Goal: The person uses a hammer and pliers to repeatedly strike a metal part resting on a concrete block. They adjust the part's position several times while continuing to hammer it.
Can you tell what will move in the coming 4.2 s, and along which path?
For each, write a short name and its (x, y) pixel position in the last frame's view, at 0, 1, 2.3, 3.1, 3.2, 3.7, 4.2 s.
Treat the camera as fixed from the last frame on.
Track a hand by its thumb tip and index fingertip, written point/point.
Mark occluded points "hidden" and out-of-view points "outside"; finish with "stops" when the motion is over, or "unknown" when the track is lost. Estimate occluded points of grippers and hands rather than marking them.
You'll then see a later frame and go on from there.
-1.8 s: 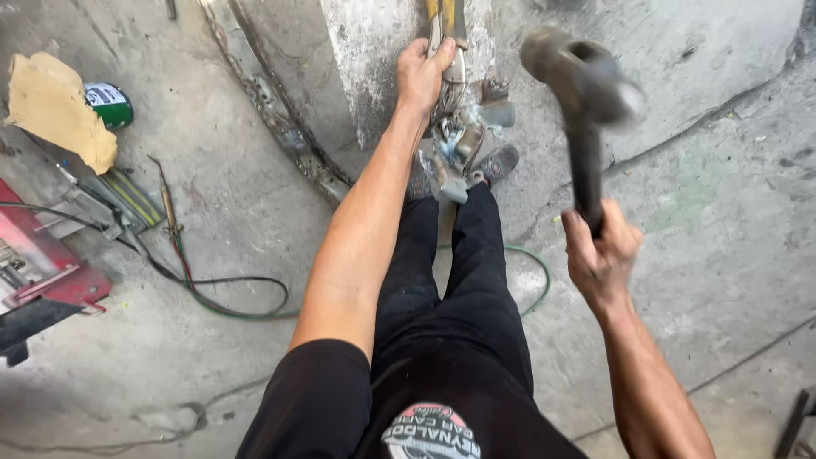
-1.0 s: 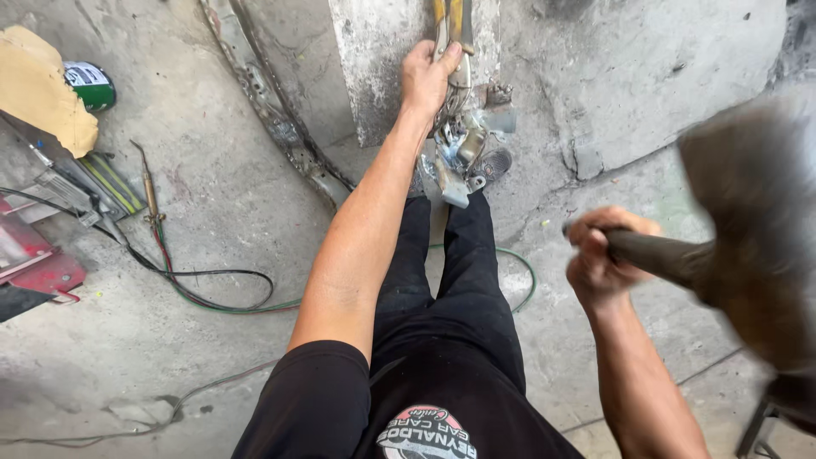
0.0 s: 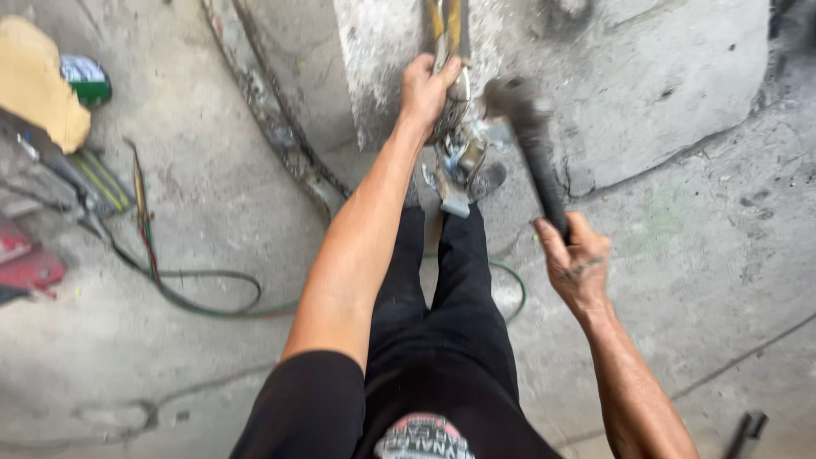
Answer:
ball-peen hammer: (534, 147) (538, 165) (506, 171) (577, 140) (593, 163) (559, 169) (546, 161)
yellow-handled locking pliers: (450, 54) (450, 65) (441, 63) (429, 69) (429, 71) (428, 69) (416, 63)
bent sheet-metal bracket: (467, 153) (458, 162) (456, 164) (449, 166) (447, 163) (449, 160) (441, 162)
left hand: (466, 39)/(461, 52) (459, 56)/(455, 66) (452, 61)/(445, 70) (435, 59)/(433, 70) (436, 64)/(433, 73) (433, 57)/(431, 68) (445, 73)/(419, 66)
right hand: (545, 211)/(564, 227) (546, 214)/(549, 223) (523, 210)/(540, 220) (565, 217)/(577, 236) (565, 231)/(575, 247) (542, 231)/(556, 242) (547, 215)/(563, 237)

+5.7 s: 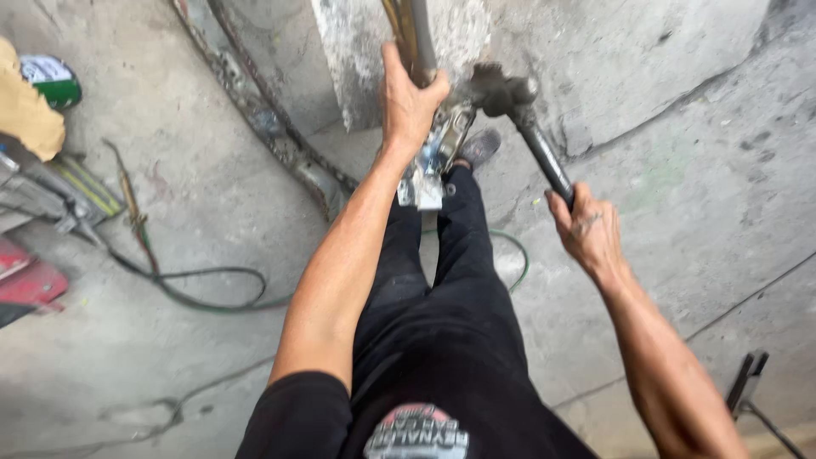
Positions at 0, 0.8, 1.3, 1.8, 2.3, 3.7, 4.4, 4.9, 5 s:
ball-peen hammer: (533, 136) (544, 134) (531, 143) (530, 141) (530, 189) (517, 138) (530, 143) (573, 255) (569, 271)
yellow-handled locking pliers: (417, 54) (416, 46) (421, 50) (419, 48) (385, 79) (402, 96) (393, 94) (377, 91) (375, 94)
bent sheet-metal bracket: (445, 138) (446, 130) (450, 134) (452, 132) (446, 135) (476, 125) (468, 126) (459, 117) (458, 116)
left hand: (442, 78)/(413, 55) (436, 53)/(408, 32) (444, 52)/(414, 27) (439, 52)/(410, 33) (424, 98)/(392, 82) (443, 99)/(429, 103) (426, 89)/(408, 89) (406, 84)/(389, 85) (403, 86)/(390, 90)
right hand: (547, 191)/(569, 200) (565, 208)/(584, 216) (556, 196)/(582, 211) (560, 191)/(584, 201) (530, 237)/(535, 252) (530, 192)/(546, 202) (537, 193)/(550, 206) (557, 260)/(559, 276) (553, 274)/(555, 289)

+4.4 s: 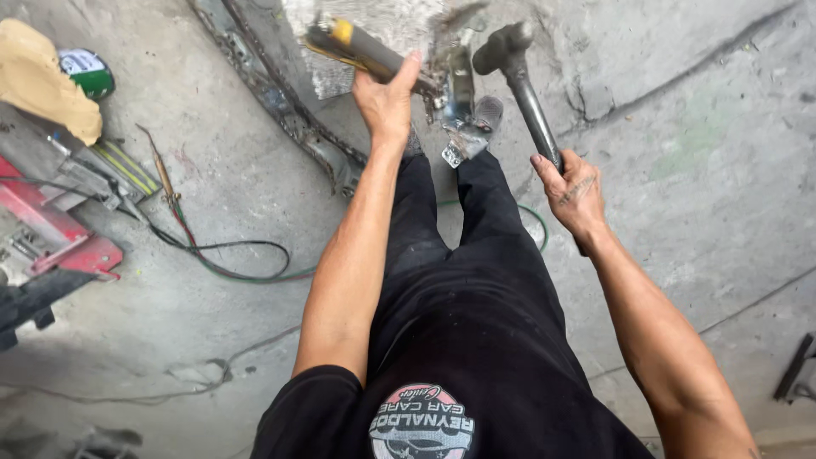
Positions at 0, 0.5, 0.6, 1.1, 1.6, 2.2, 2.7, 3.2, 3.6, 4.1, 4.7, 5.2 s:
ball-peen hammer: (529, 105) (586, 226) (582, 243) (555, 159) (555, 106) (564, 97) (526, 77) (531, 86) (591, 69) (546, 67) (567, 105) (559, 214)
yellow-handled locking pliers: (379, 60) (365, 59) (363, 62) (362, 91) (368, 85) (375, 84) (380, 80) (381, 76) (377, 66) (374, 54) (380, 48) (369, 62)
left hand: (411, 53)/(394, 54) (392, 49)/(378, 52) (389, 51)/(379, 56) (388, 77)/(373, 75) (396, 68)/(382, 72) (404, 63)/(387, 69) (412, 52)/(398, 55) (413, 59)/(397, 63) (409, 47)/(393, 54) (413, 35)/(394, 35) (413, 32)/(402, 32) (396, 46)/(384, 48)
right hand: (535, 159)/(552, 173) (570, 231)/(571, 247) (565, 246)/(567, 261) (556, 202)/(565, 213) (557, 171)/(574, 176) (570, 177)/(577, 183) (534, 126)/(556, 145) (539, 132)/(558, 141) (582, 153)/(596, 174) (555, 130)/(579, 153) (562, 148)/(571, 173) (553, 226)/(554, 245)

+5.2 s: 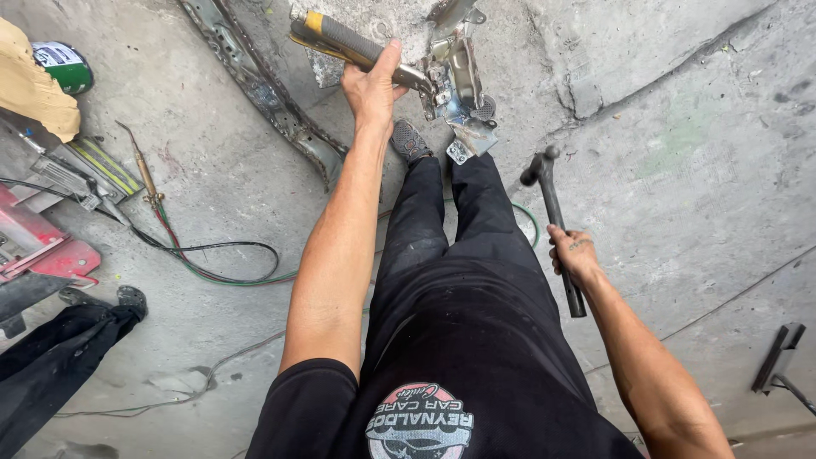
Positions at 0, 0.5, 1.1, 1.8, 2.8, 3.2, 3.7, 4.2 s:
ball-peen hammer: (553, 210) (559, 220) (559, 196) (544, 175) (484, 71) (502, 59) (527, 70) (548, 86)
yellow-handled locking pliers: (367, 55) (366, 52) (368, 10) (319, 59) (403, 132) (397, 121) (388, 126) (389, 133)
bent sheet-metal bracket: (456, 79) (458, 78) (440, 86) (385, 104) (340, 68) (338, 60) (347, 48) (351, 50)
left hand: (395, 38)/(382, 41) (394, 35)/(386, 43) (404, 8)/(366, 3) (357, 68)/(305, 55) (407, 137)/(357, 100) (406, 97)/(404, 94) (407, 115)/(405, 115) (413, 124)/(420, 129)
right hand: (547, 222)/(548, 241) (551, 230)/(552, 244) (552, 217)/(554, 233) (546, 213)/(554, 230) (493, 107)/(507, 120) (510, 94)/(527, 104) (527, 110)/(539, 123) (543, 113)/(551, 133)

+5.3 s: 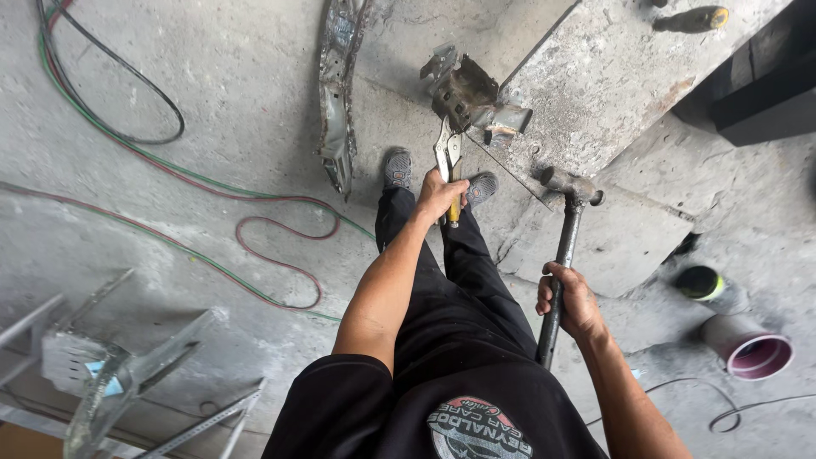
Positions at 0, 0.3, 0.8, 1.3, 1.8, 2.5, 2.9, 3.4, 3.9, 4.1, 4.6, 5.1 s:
ball-peen hammer: (566, 245) (583, 239) (584, 178) (580, 165) (566, 156) (567, 161) (594, 171) (563, 168) (681, 190) (567, 158) (616, 179) (669, 180)
yellow-handled locking pliers: (449, 168) (453, 171) (464, 174) (466, 172) (466, 172) (468, 172) (469, 171) (461, 172) (460, 169) stops
bent sheet-metal bracket: (469, 96) (468, 97) (474, 97) (473, 94) (479, 98) (479, 97) (484, 98) (474, 97) (479, 96) (473, 90) (482, 92) (486, 91)
left hand: (472, 179)/(467, 180) (478, 179)/(474, 179) (488, 181)/(484, 183) (487, 179)/(485, 180) (484, 187)/(483, 186) (484, 186)/(481, 184) (487, 183)/(485, 181) (480, 182)/(476, 184) (480, 183)/(476, 187) (477, 181)/(475, 178) stops
right hand: (555, 265)/(545, 272) (567, 262)/(571, 268) (570, 245)/(581, 246) (575, 203)/(595, 221) (571, 187)/(587, 191) (561, 200)/(575, 207) (576, 212)/(585, 231) (563, 202)/(578, 211) (597, 207)/(600, 222) (565, 195)/(577, 206) (576, 196)/(588, 201) (592, 210)/(595, 223)

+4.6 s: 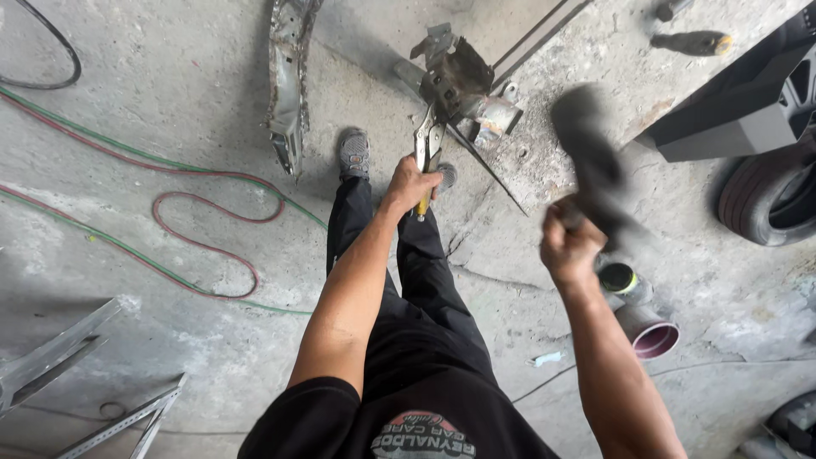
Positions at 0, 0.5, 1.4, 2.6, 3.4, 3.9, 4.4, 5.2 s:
ball-peen hammer: (589, 189) (642, 196) (534, 153) (551, 151) (638, 215) (578, 178) (605, 166) (529, 158)
right hand: (551, 203)/(559, 207) (567, 219)/(567, 231) (539, 215)/(552, 230) (545, 207)/(548, 222) (559, 224)/(555, 239) (544, 220)/(546, 225) (565, 231)/(565, 236) (527, 192)/(540, 203)

